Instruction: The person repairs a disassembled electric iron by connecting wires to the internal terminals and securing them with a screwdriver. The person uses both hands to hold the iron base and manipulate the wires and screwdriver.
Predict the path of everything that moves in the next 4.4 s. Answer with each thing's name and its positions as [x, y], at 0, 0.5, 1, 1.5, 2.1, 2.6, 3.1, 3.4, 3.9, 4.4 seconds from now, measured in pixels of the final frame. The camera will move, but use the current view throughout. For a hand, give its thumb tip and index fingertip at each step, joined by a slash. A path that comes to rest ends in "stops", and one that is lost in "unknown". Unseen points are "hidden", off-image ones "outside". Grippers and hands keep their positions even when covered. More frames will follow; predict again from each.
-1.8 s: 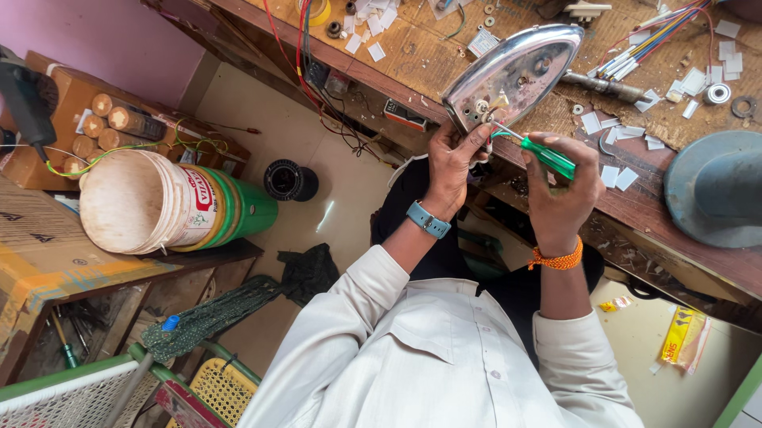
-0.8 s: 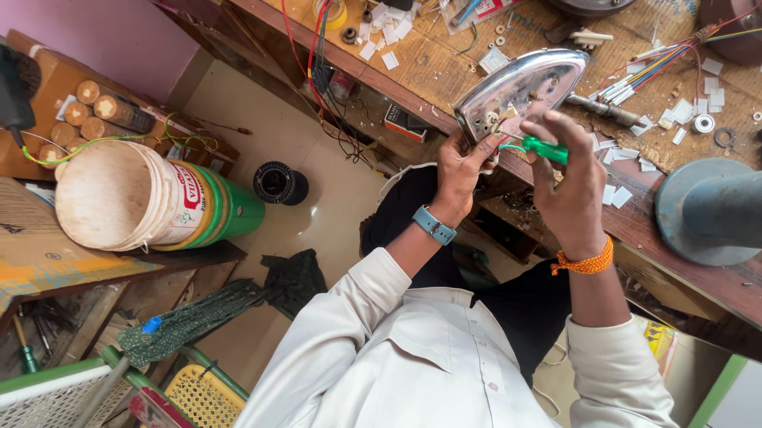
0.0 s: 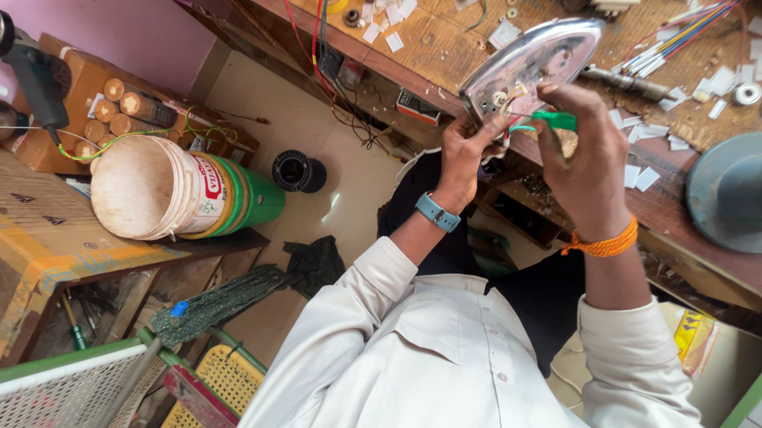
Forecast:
chrome electric iron base: [531, 69] [529, 70] [523, 66] [518, 74] [519, 74] [512, 78] [505, 75] [505, 78] [503, 84] [518, 75]
green-handled screwdriver: [550, 119] [551, 116] [547, 111] [552, 110] [550, 110] [532, 98] [528, 93] [527, 91] [522, 82] [537, 79]
right hand: [535, 120]/[556, 95] [538, 118]/[555, 95] [532, 111]/[548, 88] [542, 112]/[557, 90] [541, 110]/[559, 82] [533, 104]/[531, 74] [524, 97]/[524, 68] [525, 95]/[525, 60] [518, 92]/[518, 43] [519, 87]/[530, 47]

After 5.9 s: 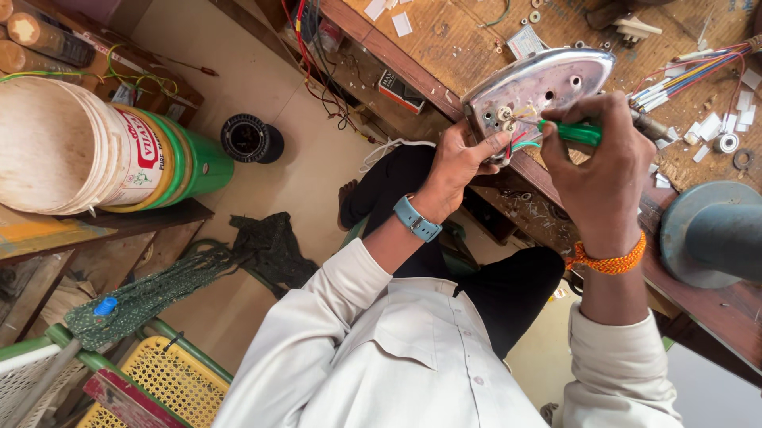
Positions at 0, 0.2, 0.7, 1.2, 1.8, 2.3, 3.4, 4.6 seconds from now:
green-handled screwdriver: [567, 132] [573, 130] [575, 124] [610, 123] [582, 144] [573, 147] [623, 129] [557, 128]
right hand: [551, 123]/[575, 121] [557, 124]/[582, 121] [559, 118]/[583, 110] [580, 112]/[623, 96] [567, 139]/[601, 128] [560, 143]/[612, 109] [595, 119]/[623, 73] [530, 120]/[537, 126]

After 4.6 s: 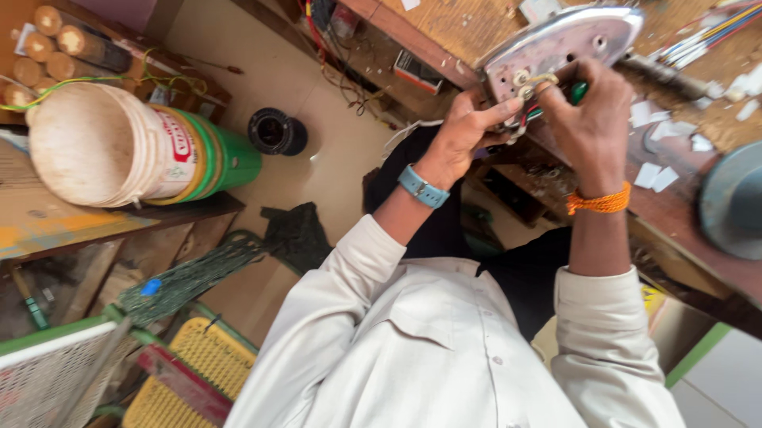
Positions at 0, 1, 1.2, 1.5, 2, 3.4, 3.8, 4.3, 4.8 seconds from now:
chrome electric iron base: [557, 50] [566, 54] [549, 53] [562, 51] [565, 45] [541, 58] [542, 58] [567, 75] [640, 93]
green-handled screwdriver: [577, 93] [671, 69] [597, 69] [629, 89] [601, 109] [573, 92] [573, 79] [661, 119] [557, 158]
left hand: [517, 103]/[517, 97] [518, 98]/[518, 92] [516, 100]/[514, 93] [515, 101]/[514, 93] [514, 102]/[516, 96] [515, 101]/[514, 94] [516, 102]/[515, 94] [523, 101]/[521, 96] [519, 123]/[526, 109]
right hand: [548, 86]/[556, 93] [698, 49]/outside [574, 54]/[632, 8] [581, 92]/[667, 36] [565, 92]/[616, 79] [550, 93]/[576, 54] [553, 86]/[576, 35] [622, 103]/[674, 74] [525, 137]/[547, 128]

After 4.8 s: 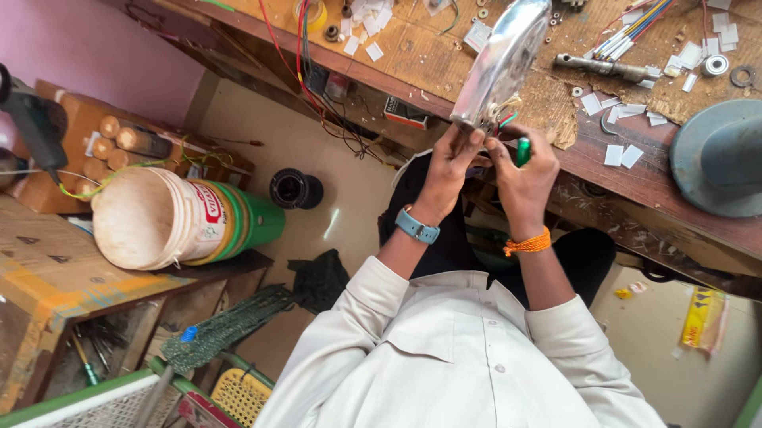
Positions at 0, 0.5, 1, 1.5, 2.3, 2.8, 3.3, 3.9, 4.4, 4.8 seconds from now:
chrome electric iron base: [505, 64] [494, 62] [512, 69] [477, 59] stops
green-handled screwdriver: [523, 152] [522, 150] [527, 136] [514, 131] [510, 107] [498, 108] [489, 102] [496, 101] [502, 100] [524, 112]
left hand: [478, 127]/[484, 115] [472, 107]/[479, 106] [483, 105]/[455, 90] [483, 113]/[472, 103] [478, 101]/[469, 104] [473, 105]/[463, 107] [466, 112]/[463, 111] [440, 102]/[448, 100] [433, 129]/[432, 128] [469, 95]/[470, 83]
right hand: [489, 139]/[508, 129] [494, 140]/[493, 135] [497, 130]/[494, 126] [482, 127]/[482, 114] [474, 113]/[477, 109] [475, 114]/[478, 111] [471, 104]/[479, 103] [473, 98]/[479, 96] [476, 98]/[482, 98] [487, 104]/[487, 88]

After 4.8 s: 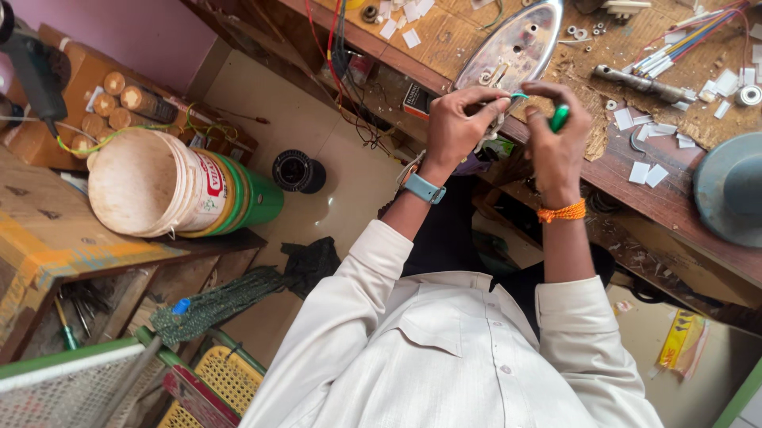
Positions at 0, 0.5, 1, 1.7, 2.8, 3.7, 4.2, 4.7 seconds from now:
green-handled screwdriver: [558, 119] [532, 119] [531, 102] [520, 117] [534, 117] stops
left hand: [507, 95]/[509, 83] [469, 85]/[468, 96] [531, 91]/[523, 85] [503, 78]/[492, 96] [504, 92]/[494, 101] [503, 92]/[491, 101] [506, 90]/[498, 87] [498, 95]/[487, 98]
right hand: [521, 106]/[523, 90] [502, 98]/[507, 101] [492, 108]/[540, 33] [497, 100]/[505, 96] stops

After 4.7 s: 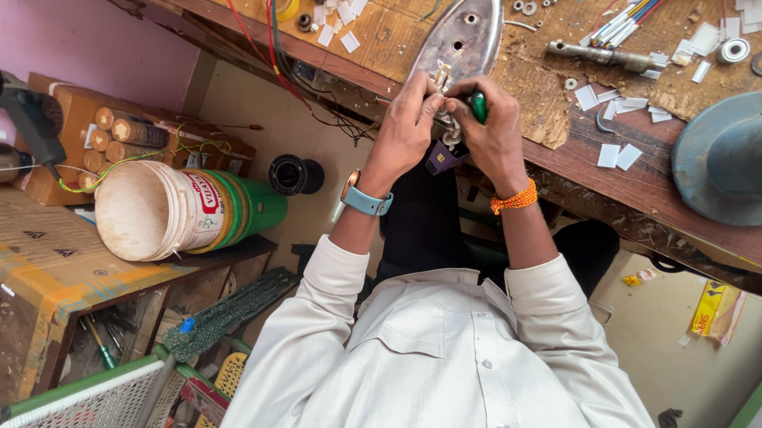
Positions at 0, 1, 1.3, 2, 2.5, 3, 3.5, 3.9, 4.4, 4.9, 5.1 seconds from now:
green-handled screwdriver: [479, 107] [487, 107] [485, 101] [492, 96] [497, 98] [504, 88] [501, 94] [495, 102] [490, 99] [496, 93] [501, 98]
left hand: [441, 93]/[431, 96] [436, 91]/[431, 97] [445, 86]/[441, 83] [460, 73]/[439, 84] [455, 83]/[451, 77] [451, 86]/[448, 67] [458, 96]/[455, 71] [452, 90]/[449, 76] [448, 80]/[442, 77] [449, 104]/[454, 76] [457, 99]/[460, 76]
right hand: [442, 101]/[452, 93] [446, 104]/[454, 96] [453, 92]/[457, 96] [454, 88]/[463, 87] [453, 92]/[461, 87] [465, 81]/[471, 82] [464, 86]/[466, 79] [456, 93]/[457, 85] [452, 88]/[456, 83] [467, 83]/[465, 84] [466, 89]/[465, 86]

